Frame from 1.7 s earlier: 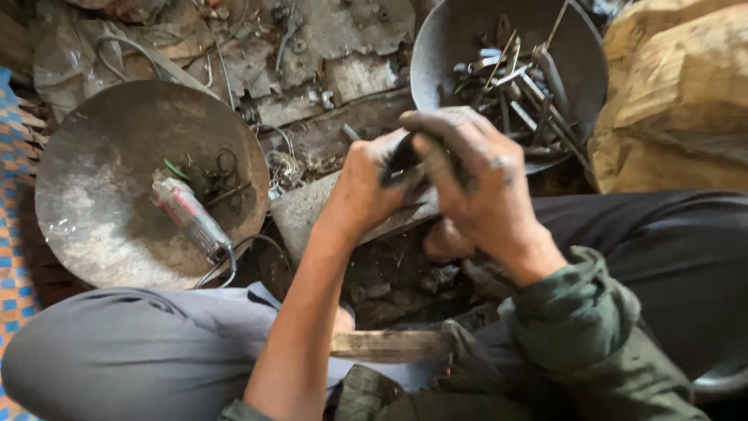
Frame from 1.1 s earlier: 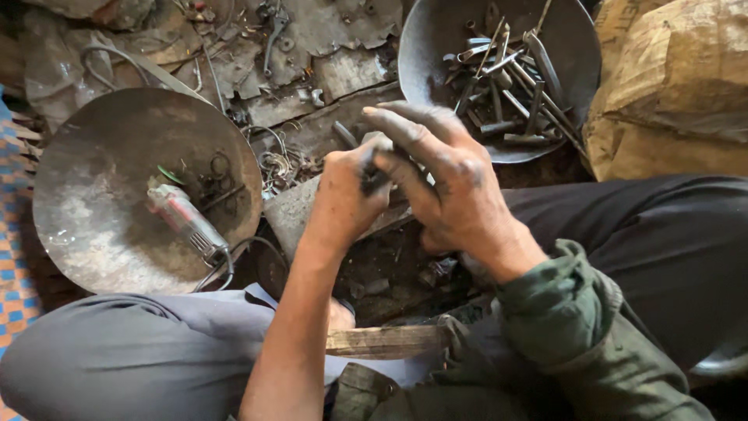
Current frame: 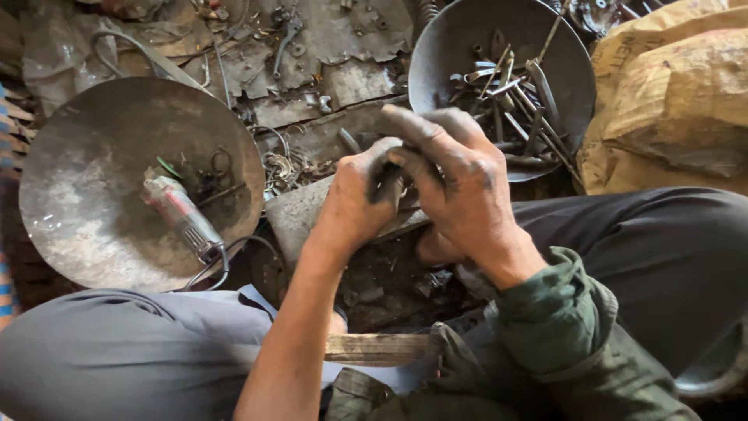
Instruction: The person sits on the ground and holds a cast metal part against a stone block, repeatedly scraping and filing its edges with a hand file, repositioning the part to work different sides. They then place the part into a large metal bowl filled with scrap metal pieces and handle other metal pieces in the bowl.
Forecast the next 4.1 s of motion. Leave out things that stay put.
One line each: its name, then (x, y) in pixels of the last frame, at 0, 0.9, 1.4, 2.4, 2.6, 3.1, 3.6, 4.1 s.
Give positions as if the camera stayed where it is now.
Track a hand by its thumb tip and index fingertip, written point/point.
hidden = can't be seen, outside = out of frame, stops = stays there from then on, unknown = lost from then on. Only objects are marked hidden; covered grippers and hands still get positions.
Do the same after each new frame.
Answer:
cast metal engine cover: (403, 189) (400, 162) (410, 163) stops
thin metal hand tool: hidden (418, 208) (466, 142) hidden hidden hidden hidden hidden
left hand: (406, 172)/(409, 147) (417, 184)/(418, 164) (395, 189)/(399, 179) (407, 182)/(393, 184) (401, 192)/(403, 179) (400, 189)/(399, 183) (406, 187)/(397, 177) (399, 192)/(403, 182)
right hand: (401, 154)/(392, 108) (410, 159)/(407, 126) (447, 145)/(462, 123) (431, 181)/(437, 153) (431, 182)/(436, 157) (434, 181)/(438, 152) stops

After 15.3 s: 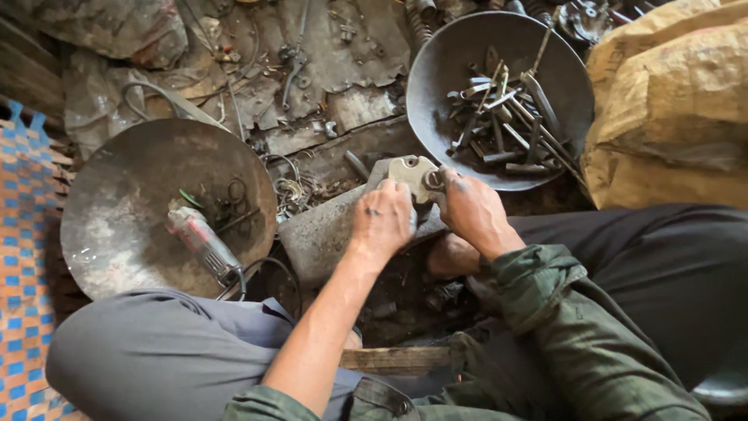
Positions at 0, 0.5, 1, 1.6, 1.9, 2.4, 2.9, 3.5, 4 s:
thin metal hand tool: hidden hidden (480, 190) (482, 156) stops
left hand: (405, 200)/(401, 201) (406, 205)/(397, 184) (401, 203)/(401, 191) (409, 196)/(400, 191) (403, 203)/(402, 198) (403, 202)/(404, 192) stops
right hand: (439, 196)/(447, 184) (442, 192)/(452, 178) (437, 130)/(455, 100) (416, 174)/(430, 154) (417, 174)/(430, 155) (415, 174)/(429, 155) (419, 178)/(434, 170) (416, 179)/(430, 166) (419, 178)/(427, 164)

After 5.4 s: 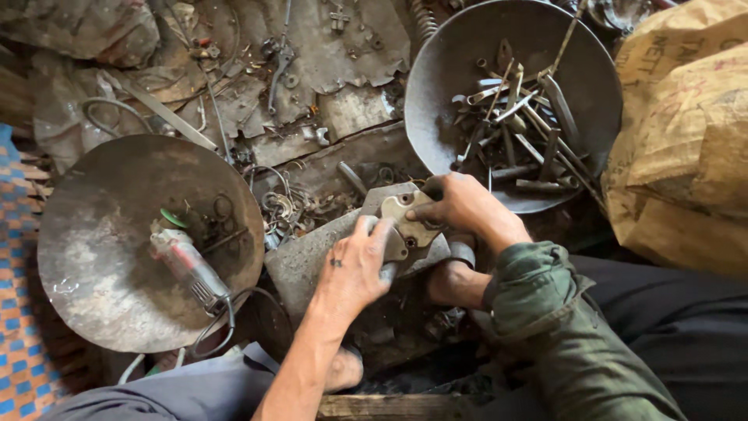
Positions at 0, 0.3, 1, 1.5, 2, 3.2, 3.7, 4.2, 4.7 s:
cast metal engine cover: (409, 219) (409, 218) (403, 226) (401, 187) (408, 235) (437, 188) (406, 237) (350, 274) (383, 237)
small oval metal plate: (392, 244) (388, 243) (391, 252) (330, 195) (319, 190) (322, 207) hidden hidden hidden
left hand: (389, 266)/(389, 217) (387, 261)/(363, 238) (400, 265)/(370, 261) (331, 215)/(326, 184) (336, 200)/(323, 194) (333, 207)/(323, 204) (342, 204)/(334, 206) (334, 211)/(342, 237) (364, 218)/(365, 204)
right hand: (412, 218)/(424, 197) (409, 217)/(425, 189) (399, 232)/(422, 194) (422, 223)/(438, 185) (419, 272)/(444, 248) (434, 255)/(455, 236) (415, 281)/(426, 277) (379, 318)/(370, 302) (403, 276)/(398, 261)

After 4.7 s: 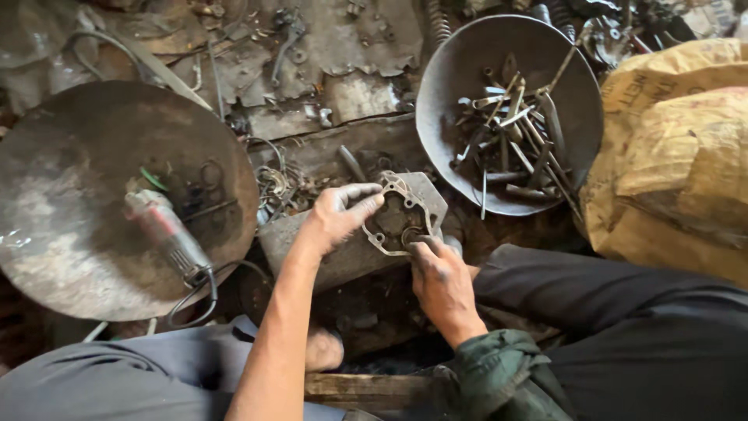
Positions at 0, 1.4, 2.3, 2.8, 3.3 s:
thin hand-rolled cigarette: hidden (295, 314) (232, 224) (181, 239) (146, 208)
left hand: (377, 199)/(375, 187) (350, 320)/(330, 276) (238, 262)/(240, 219) (205, 269)/(177, 233) (169, 248)/(152, 223)
right hand: (412, 258)/(409, 243) (410, 275)/(423, 239) (531, 217)/(533, 184) (526, 223)/(531, 191) (591, 188)/(599, 166)

